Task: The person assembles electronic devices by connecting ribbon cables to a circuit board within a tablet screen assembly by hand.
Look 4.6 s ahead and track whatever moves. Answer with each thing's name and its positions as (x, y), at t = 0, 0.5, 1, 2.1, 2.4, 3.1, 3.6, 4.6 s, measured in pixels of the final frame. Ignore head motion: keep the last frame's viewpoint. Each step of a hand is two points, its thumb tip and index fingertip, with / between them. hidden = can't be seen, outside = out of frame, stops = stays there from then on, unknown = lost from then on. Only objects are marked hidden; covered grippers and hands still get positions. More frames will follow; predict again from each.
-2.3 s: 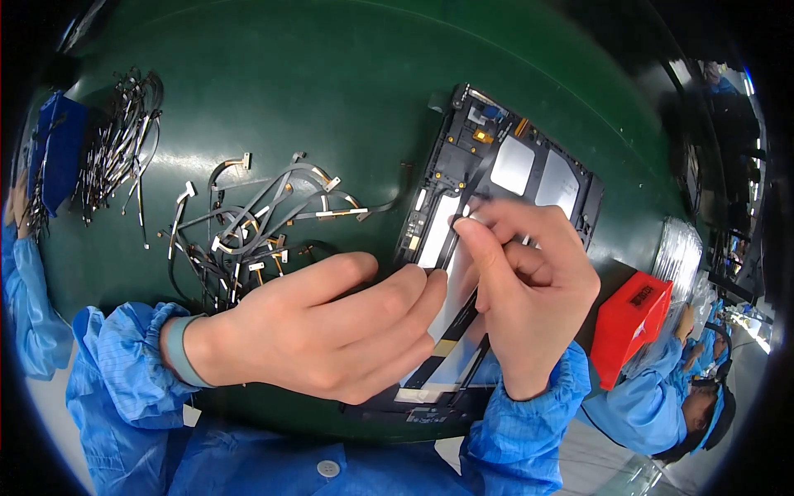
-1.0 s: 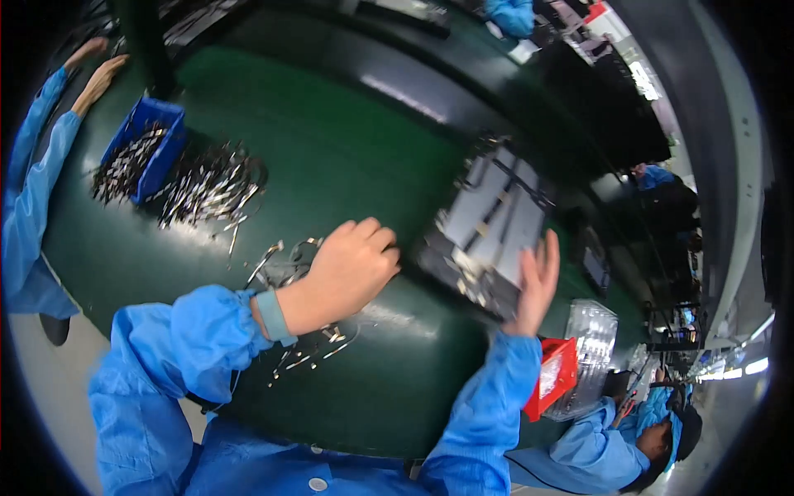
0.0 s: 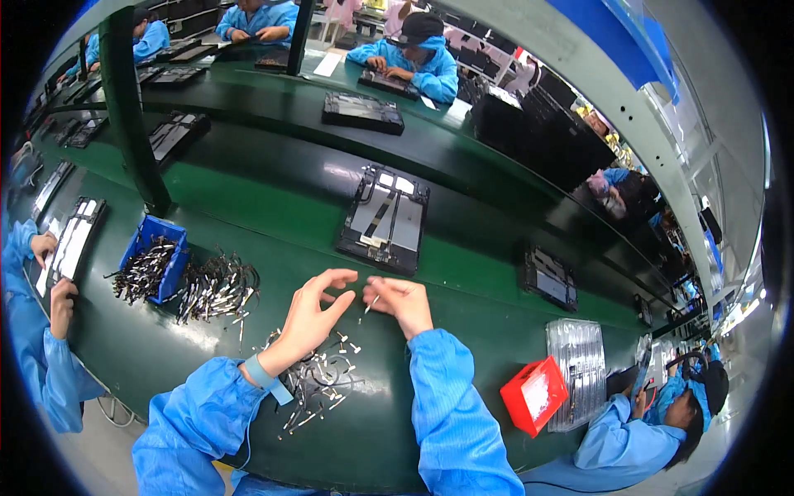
black tablet screen assembly: (550, 278) (550, 278) (550, 278) (550, 278) (550, 278) (517, 259) (449, 351) (422, 376)
thin black ribbon cable: (370, 304) (384, 324) (390, 404) (405, 385) (407, 389) (421, 401) (400, 407) (429, 415)
left hand: (351, 297)/(356, 280) (354, 337)/(365, 330) (385, 418)/(393, 405) (377, 405)/(394, 398) (373, 410)/(390, 405) (380, 422)/(397, 417) (367, 439)/(381, 433) (410, 434)/(417, 425)
right hand: (374, 282)/(367, 281) (384, 303)/(375, 298) (392, 412)/(393, 397) (549, 391)/(550, 385) (553, 357)/(554, 351) (543, 273)/(554, 275) (491, 305)/(480, 296) (456, 408)/(444, 393)

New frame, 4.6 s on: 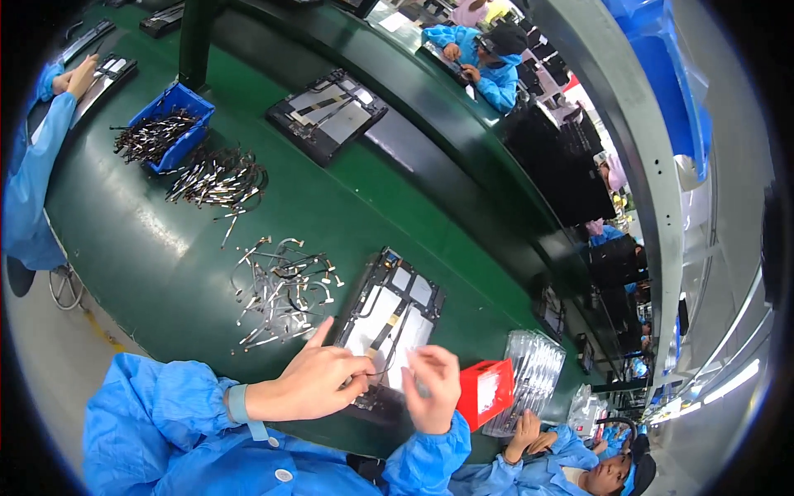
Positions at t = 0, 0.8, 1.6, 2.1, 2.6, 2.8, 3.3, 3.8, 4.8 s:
thin black ribbon cable: (382, 370) (359, 320) (359, 323) (370, 312) (372, 314) (371, 313) stops
left hand: (359, 383)/(367, 376) (323, 341)/(335, 326) (330, 339)/(344, 326) (341, 347)/(347, 335) (348, 346)/(348, 339) (347, 345)/(345, 341) (345, 343)/(342, 343) (347, 343)/(343, 339) (329, 347)/(338, 332)
right hand: (408, 371)/(404, 351) (364, 318)/(369, 302) (366, 323)/(368, 311) (377, 307)/(379, 301) (378, 314)/(381, 306) (377, 312)/(381, 303) (376, 312)/(380, 302) (380, 302)/(386, 292) (402, 358)/(418, 328)

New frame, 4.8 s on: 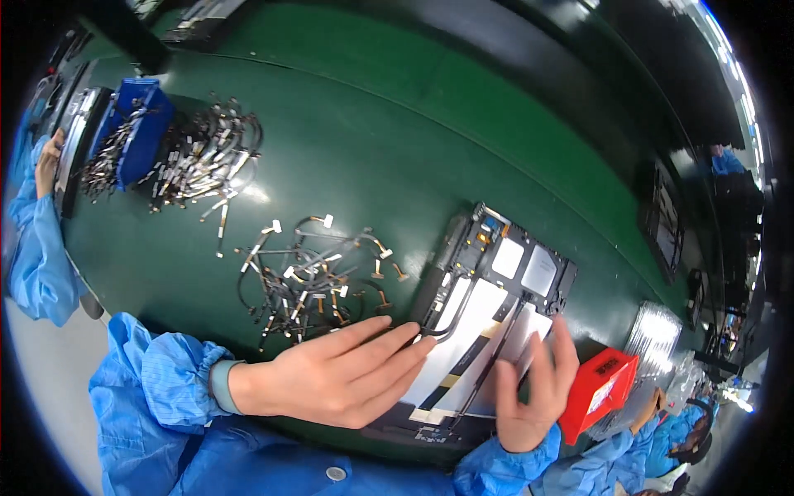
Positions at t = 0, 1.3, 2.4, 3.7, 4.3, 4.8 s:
thin black ribbon cable: hidden hidden (360, 229) (275, 289) (382, 291) (380, 338)
left hand: (393, 377)/(410, 352) (287, 235)/(276, 229) (201, 176)/(190, 176) (262, 316)/(261, 299) (307, 247)/(303, 195) (273, 303)/(286, 288)
right hand: (506, 366)/(535, 330) (516, 147)/(531, 106) (380, 217)/(371, 203) (294, 311)/(269, 289) (402, 307)/(388, 291) (407, 350)/(388, 343)

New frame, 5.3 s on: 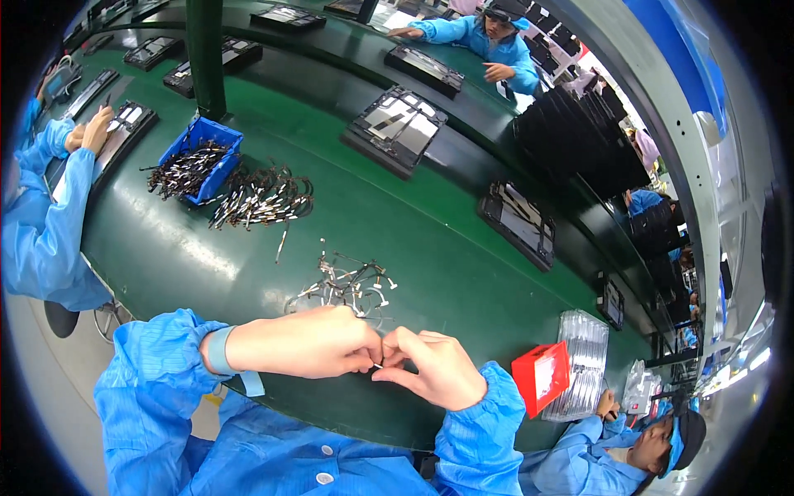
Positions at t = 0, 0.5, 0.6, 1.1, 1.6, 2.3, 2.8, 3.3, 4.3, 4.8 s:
black tablet screen assembly: (519, 223) (519, 223) (519, 223) (519, 223) (519, 223) (519, 223) (519, 223) (514, 226) (447, 340) (447, 340)
thin black ribbon cable: (378, 365) (416, 363) (416, 365) (427, 352) (445, 320) (440, 231) (436, 186) (432, 236) (416, 382) (423, 338)
left hand: (370, 369)/(367, 364) (404, 373)/(413, 363) (408, 377)/(417, 369) (402, 382)/(427, 368) (402, 339)/(420, 335) (405, 311)/(429, 305) (424, 189)/(422, 193) (485, 240)/(486, 241) (398, 391)/(401, 391) (395, 361)/(402, 356)
right hand: (378, 376)/(388, 350) (409, 377)/(422, 361) (411, 380)/(422, 364) (427, 373)/(433, 363) (502, 387)/(506, 383) (562, 368)/(558, 363) (562, 353)/(570, 348) (543, 246)/(552, 253) (440, 388)/(436, 366) (434, 335)/(433, 325)

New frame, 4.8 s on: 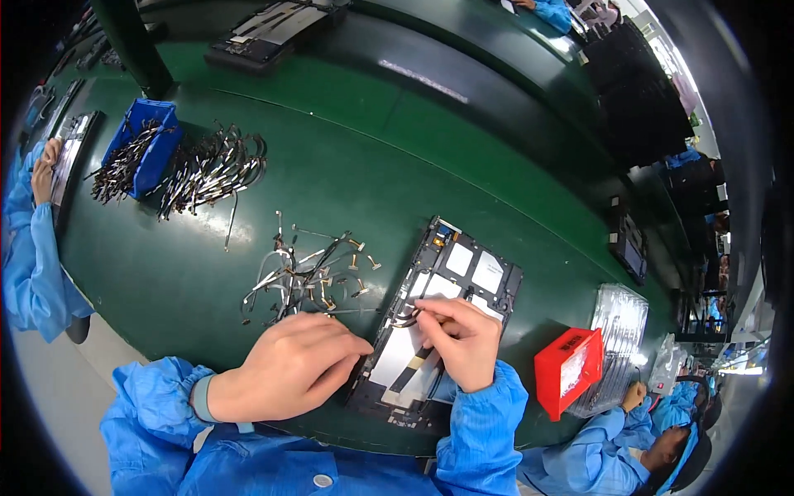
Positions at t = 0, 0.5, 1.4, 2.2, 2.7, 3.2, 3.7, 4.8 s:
thin black ribbon cable: (403, 322) (401, 322) (409, 315) (420, 301) (420, 298) (422, 299) (422, 297) (421, 308)
left hand: (352, 362)/(361, 355) (352, 344)/(378, 326) (378, 347)/(388, 328) (383, 346)/(377, 346) (382, 345)/(379, 343) (387, 346)/(379, 347) (385, 345)/(381, 345) (371, 407)/(392, 363)
right hand: (417, 318)/(418, 304) (418, 322)/(418, 305) (417, 322)/(420, 302) (429, 299)/(434, 288) (430, 303)/(440, 285) (430, 297)/(439, 283) (433, 292)/(446, 279) (500, 368)/(543, 336)

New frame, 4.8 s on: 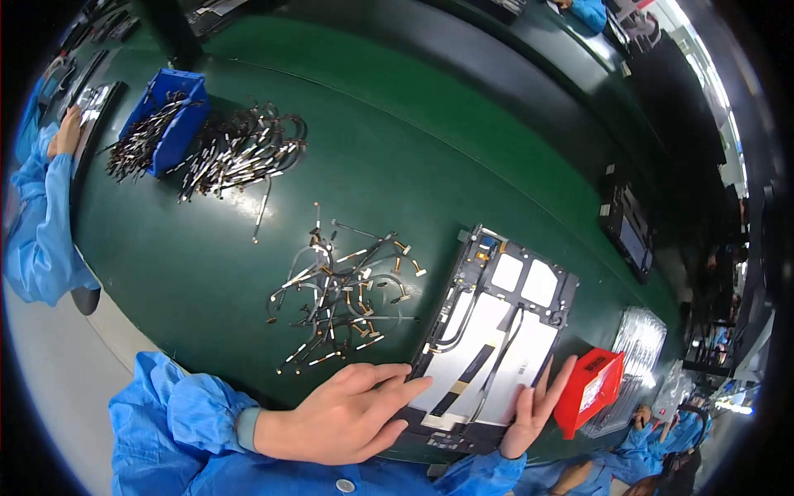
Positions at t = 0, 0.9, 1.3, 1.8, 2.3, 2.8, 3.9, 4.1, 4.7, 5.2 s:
black tablet screen assembly: (490, 341) (448, 51) stops
thin black ribbon cable: hidden hidden (457, 259) (406, 370) (401, 415) (437, 387) (281, 207) (278, 211) (291, 252) (268, 274)
left hand: (399, 420)/(428, 378) (421, 231)/(413, 228) (414, 261)/(429, 252) (390, 376)/(414, 368) (392, 454)/(415, 436) (383, 431)/(434, 406) (279, 256)/(290, 247) (238, 222)/(243, 215) (252, 256)/(257, 251) (242, 270)/(242, 264)
right hand: (527, 386)/(570, 357) (499, 183)/(498, 150) (455, 256)/(454, 235) (409, 368)/(422, 355) (407, 428)/(414, 424) (425, 419)/(435, 416) (491, 280)/(472, 253) (337, 224)/(299, 212) (291, 239)/(268, 217) (326, 165)/(329, 111)

